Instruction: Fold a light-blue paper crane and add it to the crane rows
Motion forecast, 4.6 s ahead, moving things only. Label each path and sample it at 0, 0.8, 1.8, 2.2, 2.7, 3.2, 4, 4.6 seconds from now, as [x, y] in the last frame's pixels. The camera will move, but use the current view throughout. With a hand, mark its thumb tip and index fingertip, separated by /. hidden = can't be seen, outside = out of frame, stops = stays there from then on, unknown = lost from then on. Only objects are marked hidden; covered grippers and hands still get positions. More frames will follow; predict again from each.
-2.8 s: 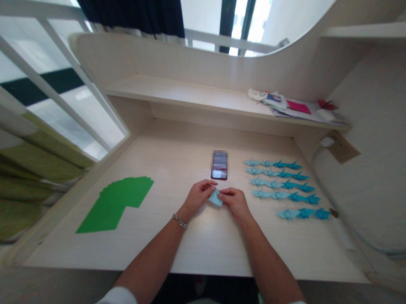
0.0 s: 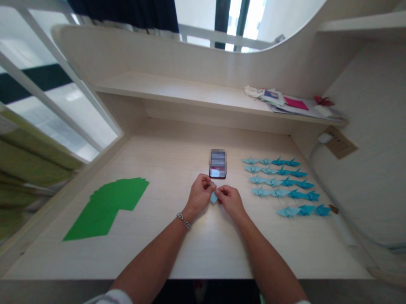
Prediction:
light-blue folded origami paper: [214, 196] [213, 192] [214, 190] [218, 190] [217, 188] [217, 190] stops
left hand: [215, 188]/[211, 183] [214, 182]/[207, 176] [219, 188]/[215, 178] [223, 195]/[220, 182] [221, 191]/[220, 183] [221, 190]/[220, 187] [219, 190]/[220, 189] [220, 192]/[220, 194]
right hand: [216, 191]/[216, 196] [218, 191]/[217, 195] [219, 193]/[219, 197] [223, 186]/[223, 187] [220, 187]/[221, 184] [222, 189]/[222, 186] [224, 189]/[223, 185] [225, 190]/[224, 185]

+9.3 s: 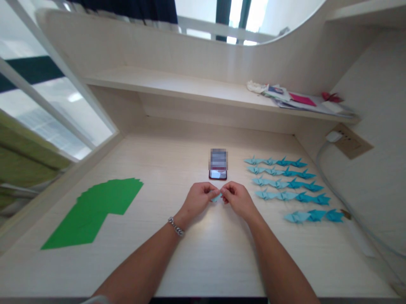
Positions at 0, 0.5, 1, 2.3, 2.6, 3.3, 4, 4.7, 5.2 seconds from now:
light-blue folded origami paper: [218, 198] [219, 194] [221, 197] [223, 194] [221, 189] [218, 183] [219, 186] stops
left hand: [221, 191]/[219, 195] [219, 189]/[220, 193] [218, 194]/[220, 196] [222, 200]/[225, 190] [221, 191]/[223, 185] [216, 183]/[216, 182] [217, 184]/[217, 187] [219, 185]/[217, 184] [216, 182]/[217, 183]
right hand: [222, 190]/[222, 194] [225, 189]/[223, 193] [229, 197]/[225, 199] [227, 188]/[228, 191] [227, 181]/[224, 182] [222, 184]/[220, 180] [224, 184]/[224, 184] [226, 185]/[223, 181] [219, 190]/[217, 188]

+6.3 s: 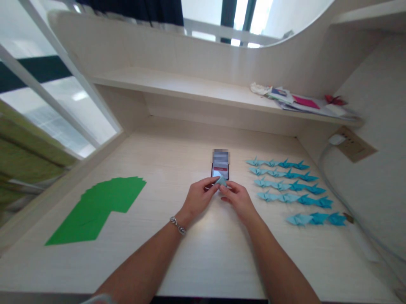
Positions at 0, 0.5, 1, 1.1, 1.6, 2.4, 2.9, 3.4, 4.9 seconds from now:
light-blue folded origami paper: [221, 182] [220, 188] [221, 185] [222, 186] [220, 191] [216, 191] [216, 192] [218, 191] [218, 195]
left hand: [220, 186]/[221, 179] [220, 186]/[222, 187] [218, 183]/[215, 182] [218, 183]/[217, 183] [220, 188]/[218, 184] [219, 186]/[218, 183] [221, 189]/[221, 183] [221, 190]/[223, 183] [219, 198]/[226, 195]

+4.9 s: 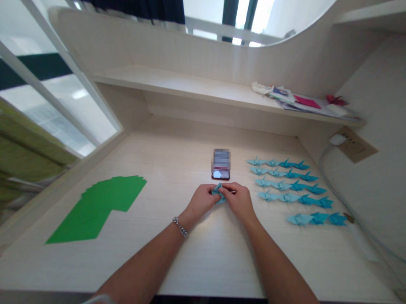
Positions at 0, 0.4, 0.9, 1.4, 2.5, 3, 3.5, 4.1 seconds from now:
light-blue folded origami paper: [219, 194] [220, 195] [220, 197] [220, 199] [223, 186] [222, 191] [222, 191] [223, 194]
left hand: [220, 197]/[227, 194] [224, 195]/[226, 196] [222, 198]/[226, 198] [222, 200]/[225, 201] [223, 190]/[222, 181] [221, 190]/[222, 183] [221, 188]/[222, 183] [223, 186]/[225, 183]

